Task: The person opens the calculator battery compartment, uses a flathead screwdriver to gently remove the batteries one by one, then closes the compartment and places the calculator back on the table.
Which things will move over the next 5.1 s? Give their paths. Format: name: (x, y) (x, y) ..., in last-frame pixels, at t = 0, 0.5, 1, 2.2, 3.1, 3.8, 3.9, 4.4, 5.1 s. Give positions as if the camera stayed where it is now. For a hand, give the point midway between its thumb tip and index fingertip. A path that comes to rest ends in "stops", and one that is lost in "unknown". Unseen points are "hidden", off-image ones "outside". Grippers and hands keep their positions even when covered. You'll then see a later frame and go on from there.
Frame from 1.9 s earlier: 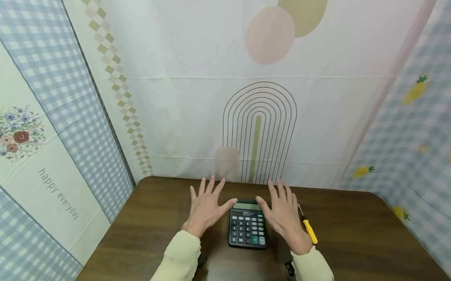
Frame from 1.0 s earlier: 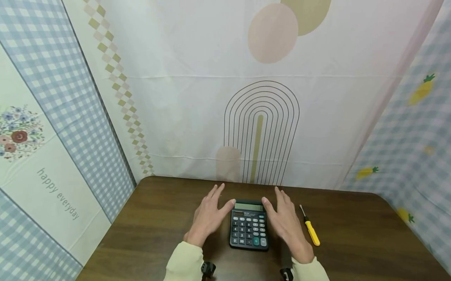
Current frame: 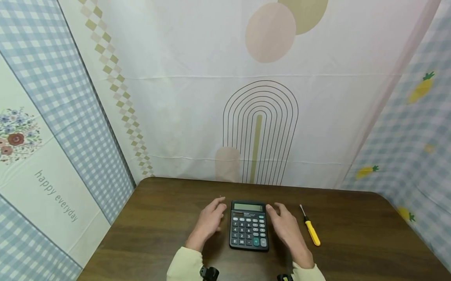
black desktop calculator: (249, 226) (249, 226) (249, 226) (249, 226) (248, 223) (247, 220) (247, 220) (247, 218) (247, 215)
left hand: (227, 200) (231, 206) (233, 211) (233, 218) (233, 213) (232, 209) (232, 208) (232, 206) (230, 203)
right hand: (273, 203) (272, 208) (270, 212) (268, 218) (268, 215) (268, 213) (268, 212) (268, 211) (268, 208)

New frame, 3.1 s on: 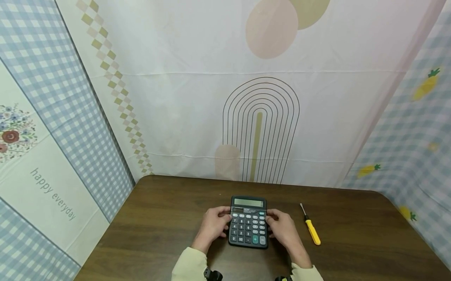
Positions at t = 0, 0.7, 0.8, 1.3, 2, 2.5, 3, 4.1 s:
black desktop calculator: (248, 222) (247, 219) (247, 219) (247, 217) (247, 215) stops
left hand: (233, 212) (232, 207) (232, 207) (231, 205) (229, 202) (229, 201) (228, 200) (232, 200)
right hand: (268, 214) (268, 212) (268, 211) (268, 210) (268, 207) (268, 206) stops

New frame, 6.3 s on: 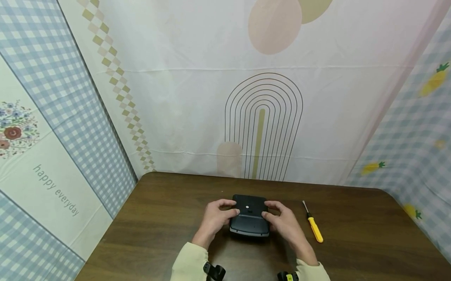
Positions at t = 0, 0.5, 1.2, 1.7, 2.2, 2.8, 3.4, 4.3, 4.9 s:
right hand: (265, 207) (264, 210) (263, 213) (263, 214) (262, 215) (262, 215) (262, 214) (252, 220) (250, 222)

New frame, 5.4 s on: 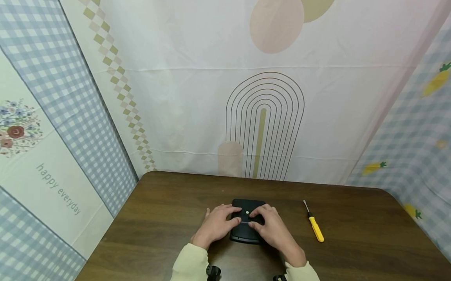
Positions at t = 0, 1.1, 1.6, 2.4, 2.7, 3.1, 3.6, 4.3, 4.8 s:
black plastic battery cover: (246, 222) (247, 221) (247, 221) (249, 221) (250, 219) (256, 218) (263, 218) (271, 218) (277, 221)
right hand: (251, 221) (252, 220) (250, 220) (253, 217) (255, 215) (261, 214) (268, 213) (275, 213) (279, 215)

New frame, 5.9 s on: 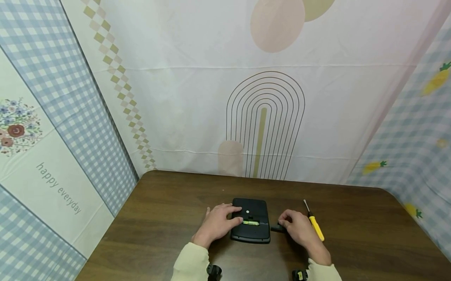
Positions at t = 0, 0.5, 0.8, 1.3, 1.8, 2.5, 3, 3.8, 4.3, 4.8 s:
right hand: (282, 221) (281, 221) (282, 222) (281, 220) (280, 219) (290, 214) (305, 212) (317, 227) (316, 232) (321, 225)

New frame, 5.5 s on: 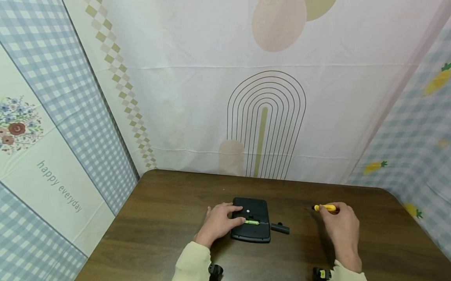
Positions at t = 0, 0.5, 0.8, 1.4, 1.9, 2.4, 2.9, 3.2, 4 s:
yellow-handled screwdriver: (321, 208) (321, 206) (321, 203) (316, 205) (308, 204) (298, 202) (284, 201) (277, 203) (270, 205)
right hand: (328, 206) (325, 203) (324, 199) (322, 196) (315, 193) (305, 192) (290, 192) (284, 193) (275, 198)

